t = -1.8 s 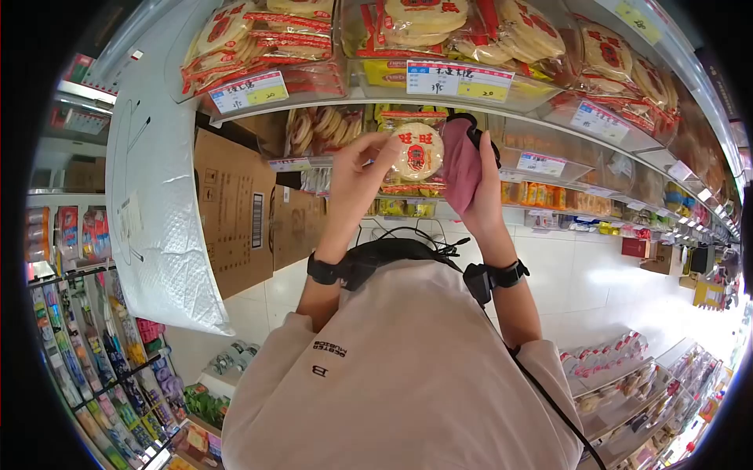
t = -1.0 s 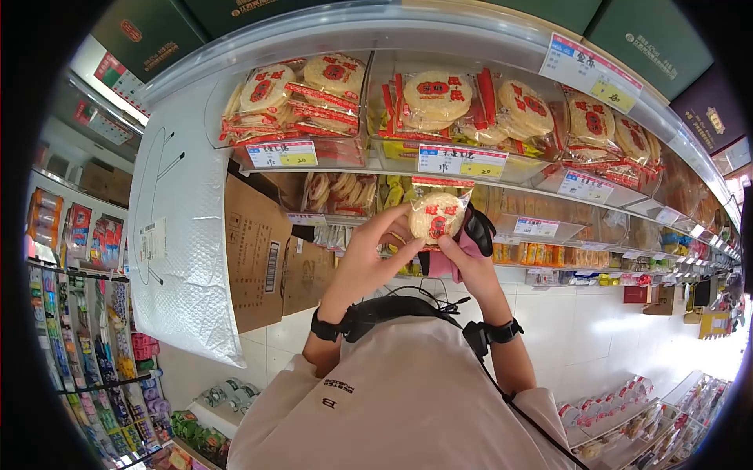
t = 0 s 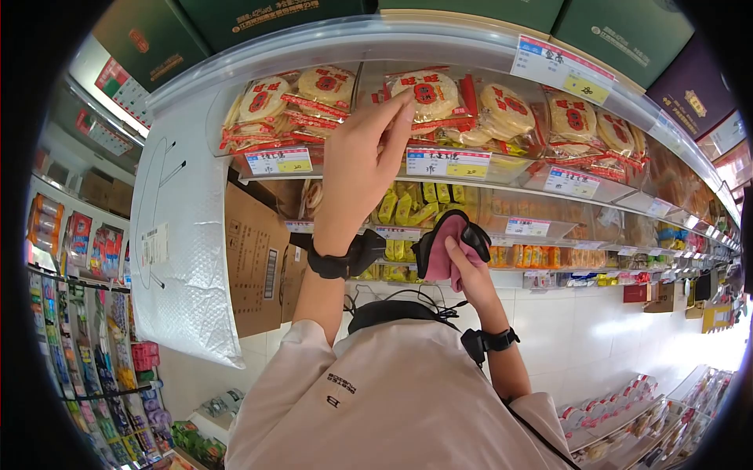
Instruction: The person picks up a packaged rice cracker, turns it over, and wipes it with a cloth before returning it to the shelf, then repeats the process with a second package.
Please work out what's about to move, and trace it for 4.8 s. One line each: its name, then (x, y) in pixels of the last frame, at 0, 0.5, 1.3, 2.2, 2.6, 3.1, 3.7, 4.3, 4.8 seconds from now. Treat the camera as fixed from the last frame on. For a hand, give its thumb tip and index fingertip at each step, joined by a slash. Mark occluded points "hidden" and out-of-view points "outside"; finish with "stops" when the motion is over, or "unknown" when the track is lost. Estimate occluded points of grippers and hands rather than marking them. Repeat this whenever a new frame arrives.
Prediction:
round rice cracker packet: hidden hidden hidden (384, 229) (384, 240) (405, 224) (404, 240) (399, 225) hidden
pink and black cloth: (452, 246) (449, 245) (439, 249) (424, 237) (422, 245) (444, 236) (447, 226) (440, 227) (411, 215)
left hand: (409, 114)/(408, 92) (381, 120)/(379, 113) (330, 189)/(314, 180) (364, 210)/(369, 213) (386, 221)/(385, 212) (389, 225)/(384, 209) (408, 237)/(410, 221) (381, 206)/(401, 206) (380, 201)/(414, 199)
right hand: (449, 242)/(452, 261) (448, 241)/(453, 259) (442, 243)/(443, 258) (406, 236)/(408, 243) (393, 254)/(403, 248) (421, 240)/(427, 240) (434, 225)/(435, 230) (420, 237)/(434, 214) (405, 235)/(411, 201)

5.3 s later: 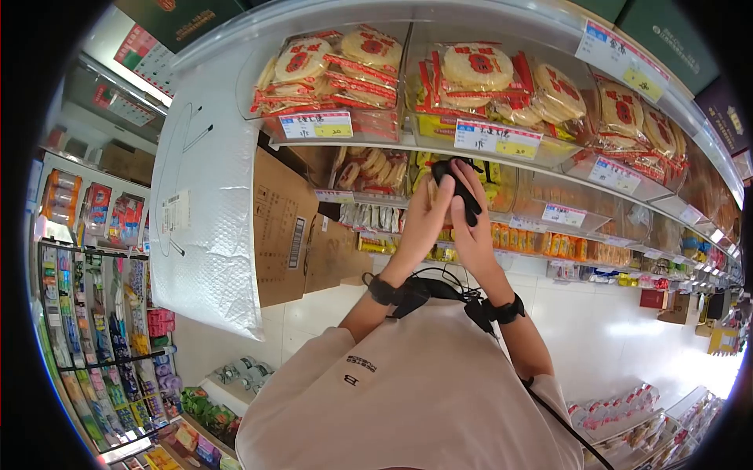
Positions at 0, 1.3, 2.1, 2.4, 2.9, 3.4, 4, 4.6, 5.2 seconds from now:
round rice cracker packet: hidden (441, 198) (468, 218) (473, 216) (464, 212) (615, 168) (677, 141) (662, 128) hidden
pink and black cloth: (456, 189) (479, 207) (508, 240) (517, 240) (505, 239) (621, 228) (656, 160) (650, 171) (527, 263)
left hand: (445, 179)/(451, 175) (428, 171)/(447, 186) (449, 209)/(448, 196) (457, 219)/(455, 196) (454, 205)/(448, 185) (446, 208)/(457, 214) (429, 213)/(439, 217) (428, 212)/(437, 214) (371, 183)/(371, 186)
right hand: (456, 197)/(456, 169) (460, 208)/(452, 197) (488, 244)/(492, 214) (497, 243)/(500, 217) (494, 234)/(489, 216) (624, 214)/(625, 200) (649, 135)/(661, 135) (647, 147)/(654, 148) (530, 277)/(534, 257)

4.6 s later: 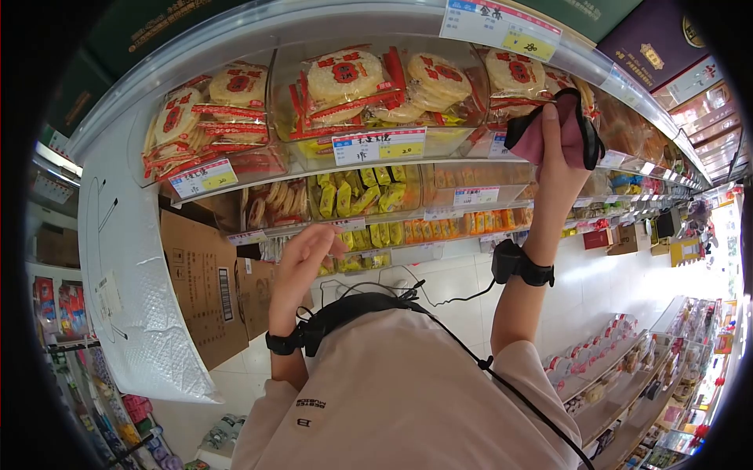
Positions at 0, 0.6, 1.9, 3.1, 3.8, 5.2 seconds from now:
round rice cracker packet: hidden hidden (284, 205) (349, 222) (344, 235) hidden
pink and black cloth: (555, 132) (446, 257) (374, 233) (386, 233) (386, 234) (369, 207)
left hand: (330, 236)/(341, 234) (275, 217)/(277, 219) (261, 209)/(268, 218) (334, 212)/(336, 195) (334, 227)/(335, 200) (361, 209)/(365, 199)
right hand: (546, 108)/(556, 107) (452, 270)/(450, 250) (372, 232)/(369, 236) (371, 223)/(366, 216) (382, 223)/(370, 223) (361, 232)/(359, 205)

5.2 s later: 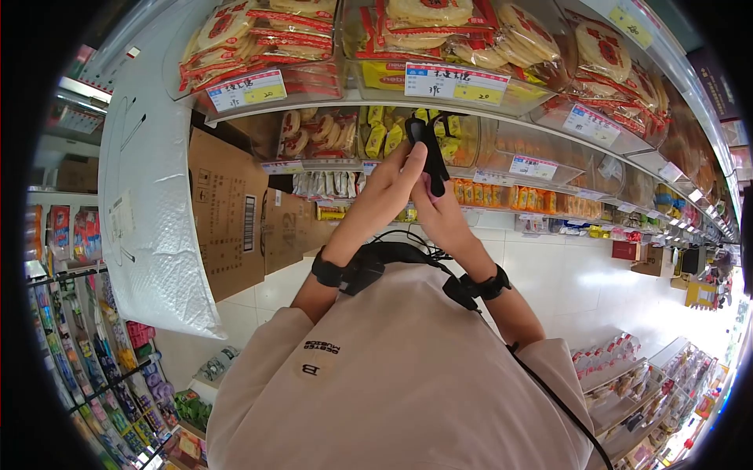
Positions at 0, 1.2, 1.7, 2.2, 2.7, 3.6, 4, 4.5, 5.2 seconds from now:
round rice cracker packet: hidden (415, 160) (413, 164) (414, 155) (420, 163) (407, 167) (416, 167) (407, 143) (199, 96)
pink and black cloth: (427, 152) (456, 155) (432, 144) (449, 147) (464, 147) (434, 148) (457, 148) (443, 154) (426, 181)
left hand: (422, 149)/(424, 142) (403, 149)/(390, 130) (435, 164)/(419, 139) (403, 148)/(402, 138) (407, 151)/(410, 137) (418, 160)/(407, 143) (419, 162)/(409, 140) (406, 166)/(397, 156) (202, 126)/(187, 109)
right hand: (414, 176)/(415, 147) (432, 154)/(427, 157) (430, 147)/(415, 131) (448, 135)/(429, 134) (453, 134)/(444, 124) (419, 157)/(410, 152) (435, 145)/(436, 130) (421, 155)/(419, 147) (418, 181)/(419, 181)

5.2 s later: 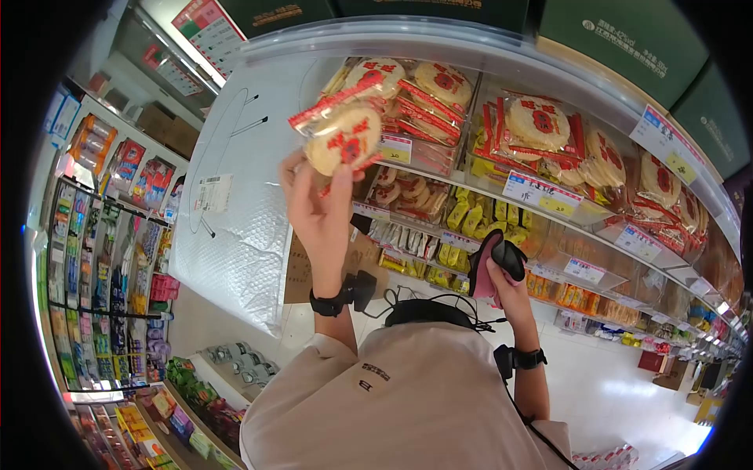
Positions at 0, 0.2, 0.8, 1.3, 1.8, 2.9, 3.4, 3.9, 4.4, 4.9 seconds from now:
round rice cracker packet: (342, 136) (288, 111) (302, 104) (326, 78) stops
pink and black cloth: (495, 264) (494, 263) (497, 263) (497, 266) (498, 265) (503, 288) (504, 296) (511, 300) (517, 302) (511, 291)
left hand: (347, 167)/(337, 147) (302, 134)/(274, 121) (304, 125)/(283, 116) (315, 104)/(308, 90) (368, 178)/(370, 181) (412, 169)/(415, 155) (411, 168)/(415, 153) (405, 160)/(413, 150) (395, 159)/(398, 150) (388, 179)/(392, 156)
right hand: (489, 263)/(490, 262) (489, 261)/(489, 262) (492, 264)/(492, 255) (492, 265)/(490, 260) (506, 258)/(499, 272) (513, 282)/(504, 276) (512, 288)/(499, 297) (516, 297)/(506, 298) (524, 296)/(513, 298) (519, 284)/(510, 280)

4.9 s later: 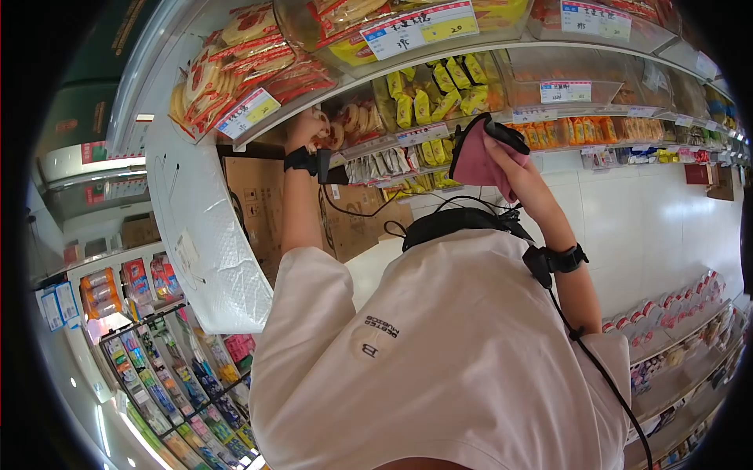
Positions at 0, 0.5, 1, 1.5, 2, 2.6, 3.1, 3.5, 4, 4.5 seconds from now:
round rice cracker packet: (320, 127) (332, 134) (381, 141) (392, 129) (408, 113) (408, 115) (402, 144) (403, 109) (394, 112) (388, 116)
pink and black cloth: (486, 154) (463, 136) (419, 123) (436, 118) (442, 144) (456, 111) (444, 120) (455, 119) (446, 141) (455, 122)
left hand: (323, 125)/(314, 104) (326, 134)/(309, 117) (373, 145)/(352, 120) (374, 135)/(341, 113) (431, 126)/(405, 92) (387, 113)/(383, 97) (391, 128)/(384, 107) (390, 123)/(376, 110) (366, 116)/(368, 119) (367, 120)/(364, 122)
right hand: (489, 142)/(477, 143) (465, 121)/(457, 134) (398, 141)/(403, 140) (410, 126)/(409, 111) (435, 100)/(403, 130) (431, 113)/(436, 118) (424, 129)/(424, 126) (429, 106)/(434, 111) (421, 127)/(425, 128) (446, 98)/(447, 125)

